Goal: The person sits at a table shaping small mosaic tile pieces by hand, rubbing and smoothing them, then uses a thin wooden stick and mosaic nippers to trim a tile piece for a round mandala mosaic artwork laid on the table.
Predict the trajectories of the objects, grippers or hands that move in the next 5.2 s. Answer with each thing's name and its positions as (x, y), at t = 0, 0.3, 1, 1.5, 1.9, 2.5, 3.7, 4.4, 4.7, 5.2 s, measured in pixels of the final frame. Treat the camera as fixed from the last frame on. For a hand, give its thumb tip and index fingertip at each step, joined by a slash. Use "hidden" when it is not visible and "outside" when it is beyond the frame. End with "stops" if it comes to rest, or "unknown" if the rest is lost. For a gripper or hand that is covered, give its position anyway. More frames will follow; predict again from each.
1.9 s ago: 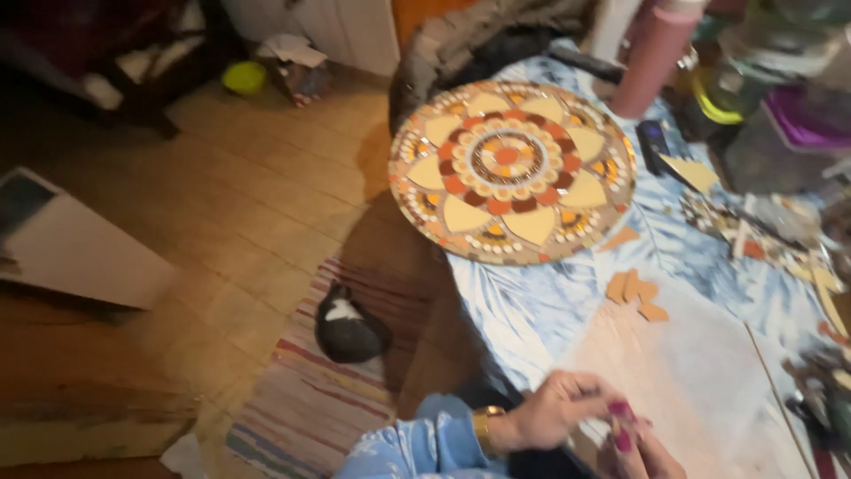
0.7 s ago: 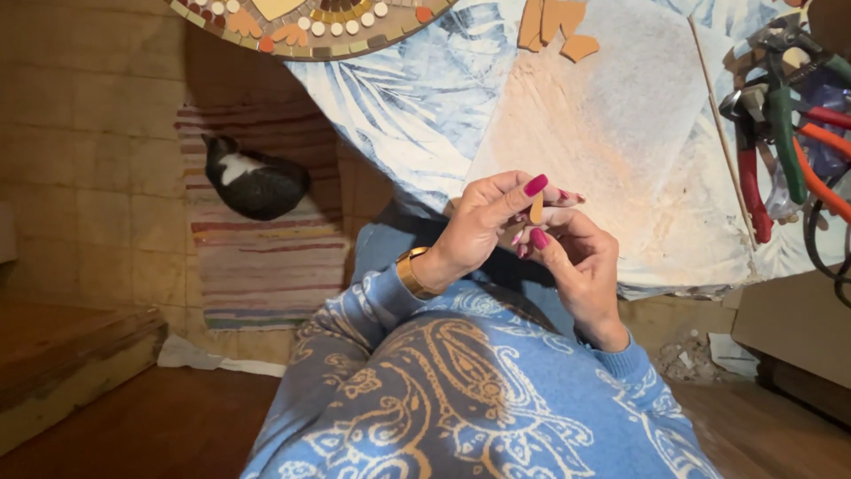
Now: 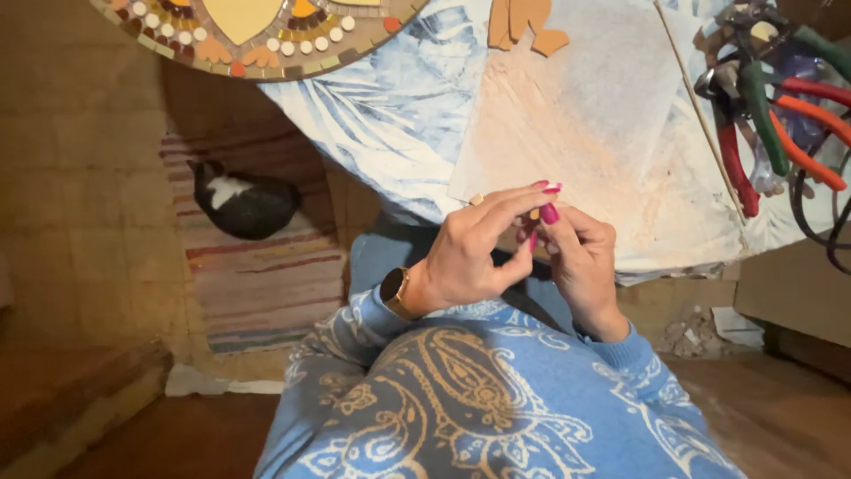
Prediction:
small orange petal-shaped tile: (535, 214) (536, 219) (531, 220) (537, 215) (541, 212) (549, 205) (544, 212) (541, 218) (540, 220) (537, 225)
left hand: (529, 239)/(549, 190) (530, 234)/(541, 199) (505, 237)/(513, 199) (509, 261)/(512, 207) (511, 263)/(516, 204) (514, 267)/(514, 210) (512, 242)/(510, 184) (521, 246)/(535, 182) (515, 241)/(541, 192) (516, 243)/(534, 205)
right hand: (552, 216)/(532, 217) (558, 224)/(537, 226) (543, 221)/(539, 234) (509, 125)/(524, 133) (606, 213)/(589, 200) (561, 203)/(568, 209) (565, 213)/(566, 206) (547, 224)/(541, 215) (551, 224)/(548, 222) (556, 218)/(547, 233)

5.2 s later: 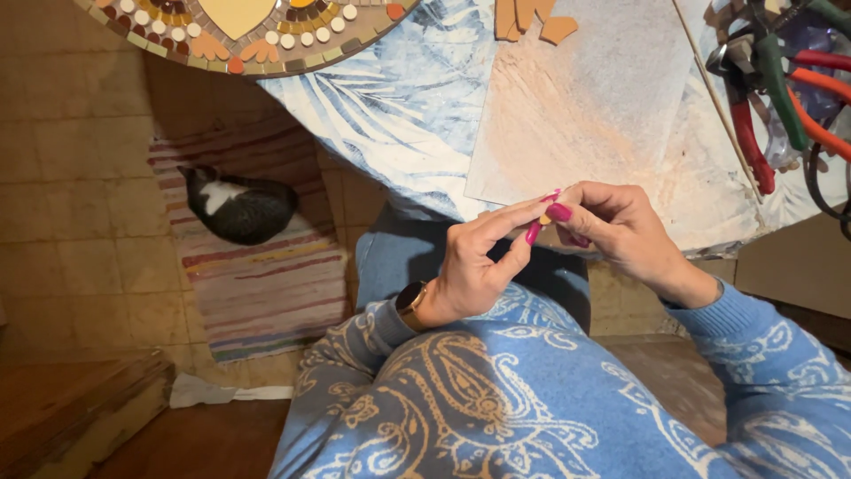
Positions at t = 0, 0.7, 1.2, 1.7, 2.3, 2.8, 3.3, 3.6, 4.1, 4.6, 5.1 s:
small orange petal-shaped tile: (545, 218) (472, 122) (444, 80) (431, 74) (432, 66) hidden hidden hidden (474, 115) (440, 36) (394, 35)
left hand: (526, 238)/(543, 200) (465, 149)/(476, 88) (436, 112)/(441, 50) (427, 109)/(433, 57) (429, 105)/(437, 42) (452, 95)/(452, 81) (466, 87)/(477, 102) (470, 82)/(483, 94) (463, 116)/(476, 125) (435, 116)/(439, 92) (446, 118)/(454, 117)
right hand: (562, 210)/(554, 225) (489, 113)/(487, 125) (460, 70)/(465, 91) (477, 82)/(474, 63) (458, 93)/(460, 63) (482, 103)/(475, 75) (500, 101)/(496, 72) (502, 101)/(504, 72) (501, 126)/(488, 100) (469, 42)/(469, 30) (423, 47)/(424, 30)

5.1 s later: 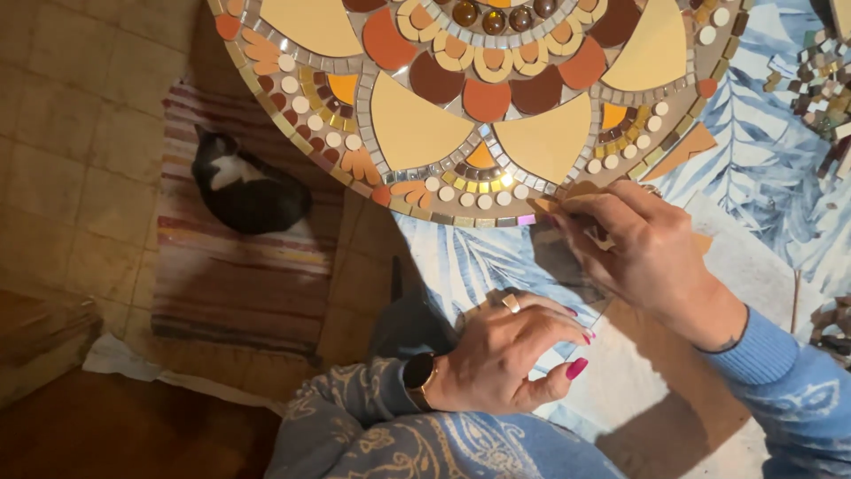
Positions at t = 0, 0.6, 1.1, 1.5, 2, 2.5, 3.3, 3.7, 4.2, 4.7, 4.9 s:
thin wooden stick: (794, 333) (794, 333) (794, 333) (794, 333) outside outside (829, 245) (665, 242) (659, 315) (656, 313) (714, 350)
left hand: (578, 367)/(574, 338) (571, 363)/(575, 345) (570, 363)/(576, 345) (574, 361)/(581, 343) (581, 335)/(603, 320) outside (809, 398)/outside (689, 356)/(707, 306) (667, 322)/(689, 302) (643, 300)/(653, 284) (624, 302)/(629, 292)
right hand: (564, 220)/(574, 205) (560, 219)/(565, 204) (560, 220)/(568, 206) (641, 243)/(653, 224) (832, 433)/(834, 431) (822, 440)/(833, 440) (793, 312)/(816, 303) (652, 321)/(665, 300) (639, 327)/(645, 317) (658, 324)/(664, 304) (720, 330)/(718, 302)

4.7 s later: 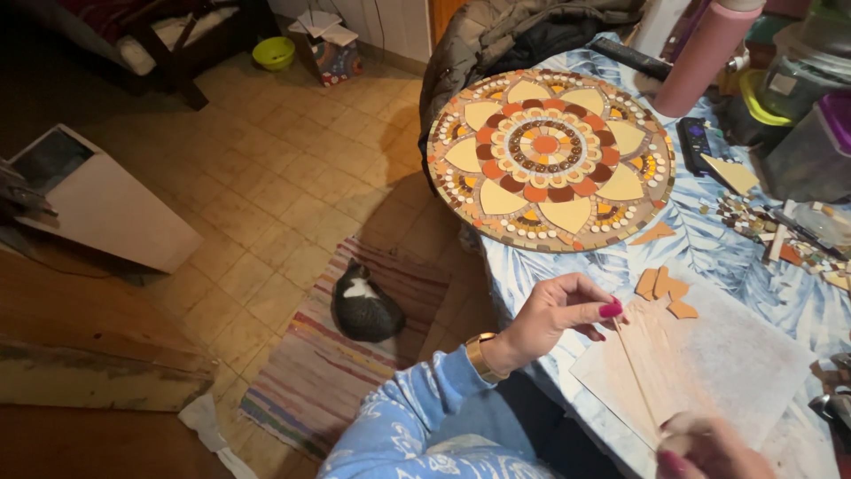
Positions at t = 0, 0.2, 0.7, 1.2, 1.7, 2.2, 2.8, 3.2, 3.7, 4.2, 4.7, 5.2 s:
thin wooden stick: (637, 377) (680, 400) (742, 336) (669, 312) (658, 311) (655, 308) (643, 290) (640, 287) (640, 292) (635, 283) (627, 282) (627, 275)
left hand: (603, 308)/(609, 306) (598, 321)/(602, 323) (596, 373)/(594, 356) (604, 403)/(602, 390) (602, 401)/(601, 387) (598, 404)/(601, 389) stops
right hand: (669, 453)/(671, 434) (712, 440)/(705, 417) (662, 349)/(647, 341) (635, 329)/(622, 329) (609, 329)/(606, 325) (610, 327)/(608, 325) (600, 311)/(597, 308) (595, 308)/(590, 305) (596, 316)/(595, 317) (593, 305)/(589, 304) (583, 307)/(575, 298) (588, 300)/(582, 296)

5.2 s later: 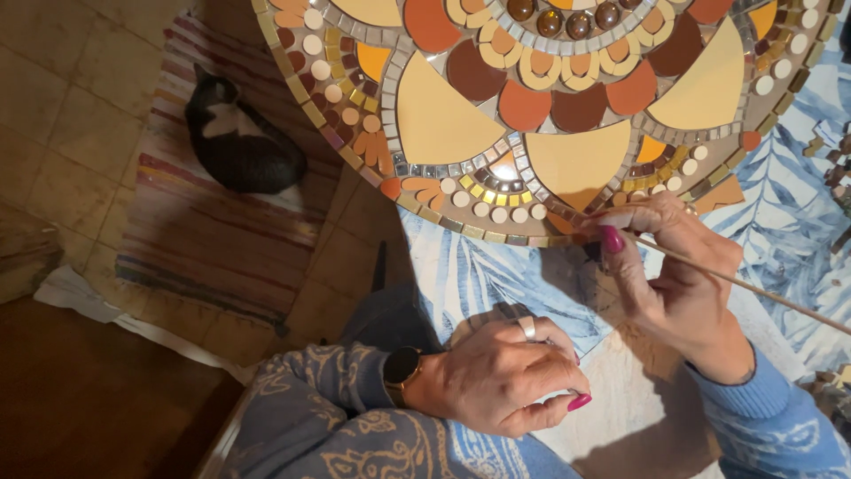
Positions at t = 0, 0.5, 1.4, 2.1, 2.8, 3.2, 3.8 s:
thin wooden stick: (725, 277) (728, 277) (843, 316) (833, 426) (767, 435) (779, 377) (753, 386)
orange pentagonal tile fragment: hidden hidden (704, 332) (704, 332) (704, 332) (725, 329) hidden
left hand: (570, 407)/(579, 390) (569, 405)/(580, 386) (578, 413)/(590, 390) (594, 401)/(611, 390) (731, 325)/(749, 308) (727, 361)/(751, 351) outside
right hand: (611, 229)/(603, 222) (613, 233)/(604, 228) (790, 306)/(773, 300) outside outside (699, 401)/(695, 395) (705, 417)/(696, 416)

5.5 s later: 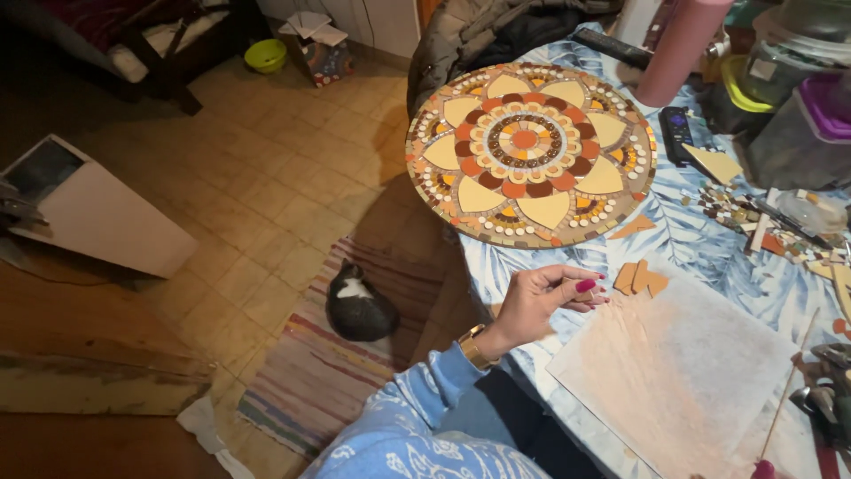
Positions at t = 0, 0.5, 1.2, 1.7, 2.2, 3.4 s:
orange pentagonal tile fragment: hidden (575, 306) (571, 332) (560, 345) (563, 343) (553, 345)
left hand: (584, 283)/(599, 278) (586, 313)/(578, 297) (574, 317)/(576, 313) (565, 323)/(562, 317) (572, 314)/(575, 306) (634, 238)/(640, 231)

